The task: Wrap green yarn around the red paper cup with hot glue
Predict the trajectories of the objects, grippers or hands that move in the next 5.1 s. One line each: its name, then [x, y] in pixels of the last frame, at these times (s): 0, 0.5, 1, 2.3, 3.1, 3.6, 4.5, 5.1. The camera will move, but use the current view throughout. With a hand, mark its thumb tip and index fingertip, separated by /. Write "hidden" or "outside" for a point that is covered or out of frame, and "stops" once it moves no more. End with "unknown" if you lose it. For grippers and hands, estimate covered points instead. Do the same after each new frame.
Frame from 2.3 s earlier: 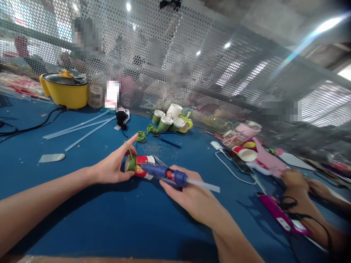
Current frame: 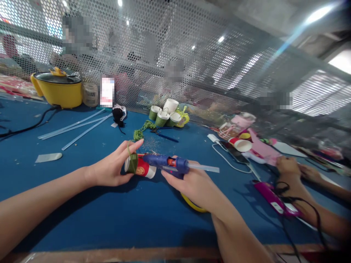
blue hot glue gun: [166, 162] [164, 169] [163, 170] [164, 161] [163, 168] [163, 168] [169, 141] [169, 143]
left hand: [131, 171]/[144, 138] [131, 169]/[136, 131] [132, 168]/[134, 130] [132, 171]/[142, 135] [131, 168]/[134, 130] [132, 168]/[134, 130] stops
right hand: [165, 168]/[163, 172] [164, 172]/[161, 178] [162, 174]/[167, 181] [163, 166]/[165, 173] [163, 174]/[165, 179] [164, 173]/[165, 179] [168, 148]/[170, 149] [165, 143]/[168, 149]

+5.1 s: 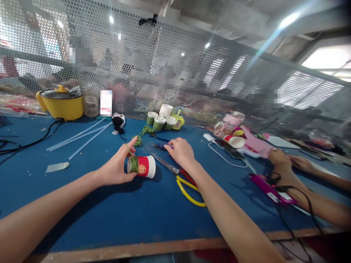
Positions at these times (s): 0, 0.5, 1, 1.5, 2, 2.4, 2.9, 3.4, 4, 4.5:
red paper cup: [141, 166] [142, 167] [144, 171] [144, 172] [145, 172] [144, 175] stops
left hand: [135, 172]/[137, 137] [136, 172]/[137, 137] [137, 175]/[139, 140] [137, 177]/[141, 140] [139, 179]/[142, 141] [141, 176]/[141, 145] [139, 178]/[142, 143] [139, 180]/[143, 143] [142, 180]/[143, 144] [140, 176]/[140, 146]
right hand: [163, 146]/[166, 151] [138, 153]/[139, 158] [140, 150]/[141, 155] [138, 153]/[140, 157] [138, 156]/[142, 160] [139, 158]/[143, 162] stops

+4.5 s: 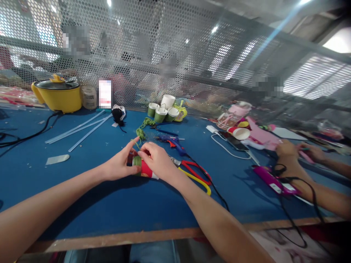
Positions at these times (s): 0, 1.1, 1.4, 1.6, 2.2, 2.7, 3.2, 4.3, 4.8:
red paper cup: [144, 167] [143, 164] [146, 166] [148, 169] [152, 174] [151, 167] [146, 161] [139, 153] [139, 154]
blue hot glue gun: [172, 140] [172, 140] [172, 140] [172, 140] [172, 140] [172, 140] [172, 140] [161, 152] [160, 154]
green yarn: [141, 134] [141, 133] [139, 130] [140, 133] [139, 121] [140, 125] [131, 124] stops
left hand: [141, 168]/[140, 138] [140, 165]/[138, 136] [141, 169]/[143, 141] [141, 172]/[144, 143] [146, 178]/[150, 144] [146, 171]/[138, 131] [139, 165]/[135, 130] [133, 157]/[129, 125] [133, 158]/[129, 126]
right hand: [140, 152]/[143, 157] [140, 149]/[140, 153] [135, 139]/[136, 140] [134, 126]/[136, 127] [137, 98]/[134, 94] [147, 111]/[146, 114] [171, 140]/[172, 138] [161, 158]/[160, 161] [161, 159]/[162, 163]

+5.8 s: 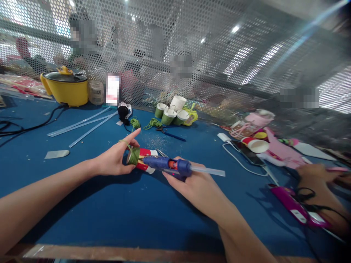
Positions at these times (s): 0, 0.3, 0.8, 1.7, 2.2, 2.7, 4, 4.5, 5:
blue hot glue gun: [168, 165] [169, 162] [170, 159] [172, 160] [172, 157] [173, 157] [171, 164] [169, 169] [172, 161]
left hand: [133, 164]/[140, 128] [134, 165]/[142, 129] [133, 167]/[145, 132] [133, 168]/[148, 136] [133, 168]/[150, 140] [133, 168]/[150, 140] [135, 168]/[143, 130] [134, 167]/[140, 128] [134, 168]/[145, 132]
right hand: [167, 169]/[166, 174] [169, 165]/[164, 168] [169, 165]/[166, 166] [172, 166]/[167, 167] [170, 162]/[166, 166] [170, 162]/[166, 166] [170, 168]/[166, 170] [169, 172]/[166, 180] [172, 167]/[168, 170]

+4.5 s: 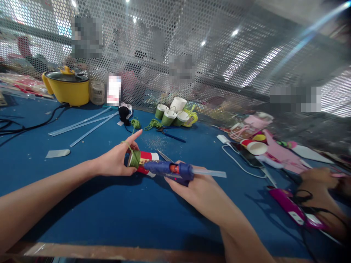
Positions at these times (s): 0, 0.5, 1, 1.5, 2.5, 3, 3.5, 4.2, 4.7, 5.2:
red paper cup: [144, 161] [145, 165] [147, 167] [145, 162] [143, 167] [148, 171] stops
blue hot glue gun: [169, 169] [173, 162] [173, 158] [177, 145] [186, 151] stops
left hand: [134, 167]/[141, 129] [134, 169]/[146, 133] [134, 171]/[150, 140] [134, 168]/[146, 134] [139, 171]/[145, 136] [138, 175]/[148, 141] [139, 175]/[152, 144] [143, 171]/[146, 140] [142, 175]/[150, 139] [144, 172]/[146, 140]
right hand: [169, 173]/[166, 181] [172, 168]/[168, 171] [170, 164]/[170, 173] [171, 153]/[175, 155] [136, 158]/[136, 160] [147, 150]/[151, 155] [146, 150]/[150, 156] [147, 150]/[152, 157] [147, 151]/[152, 157] [145, 152]/[149, 158]

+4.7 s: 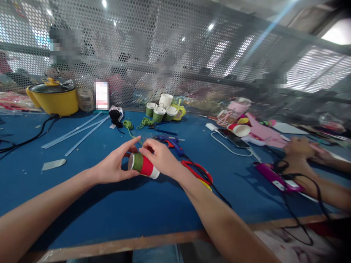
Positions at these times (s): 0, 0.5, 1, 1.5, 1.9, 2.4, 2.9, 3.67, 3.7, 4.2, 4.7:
left hand: [138, 171]/[142, 137] [140, 168]/[138, 139] [137, 166]/[137, 140] [138, 166]/[137, 141] [135, 157]/[136, 143] [132, 146]/[128, 156] [139, 160]/[136, 158] [139, 170]/[142, 150] [139, 171]/[143, 150] [140, 174]/[142, 138] [137, 168]/[137, 134]
right hand: [140, 148]/[146, 153] [139, 149]/[143, 154] [137, 152]/[139, 156] [136, 152]/[139, 156] [136, 153]/[139, 156] [139, 149]/[144, 154] [138, 150]/[141, 156] [134, 137]/[136, 140] [132, 134]/[135, 138] [146, 118]/[146, 127] [171, 144]/[171, 140]

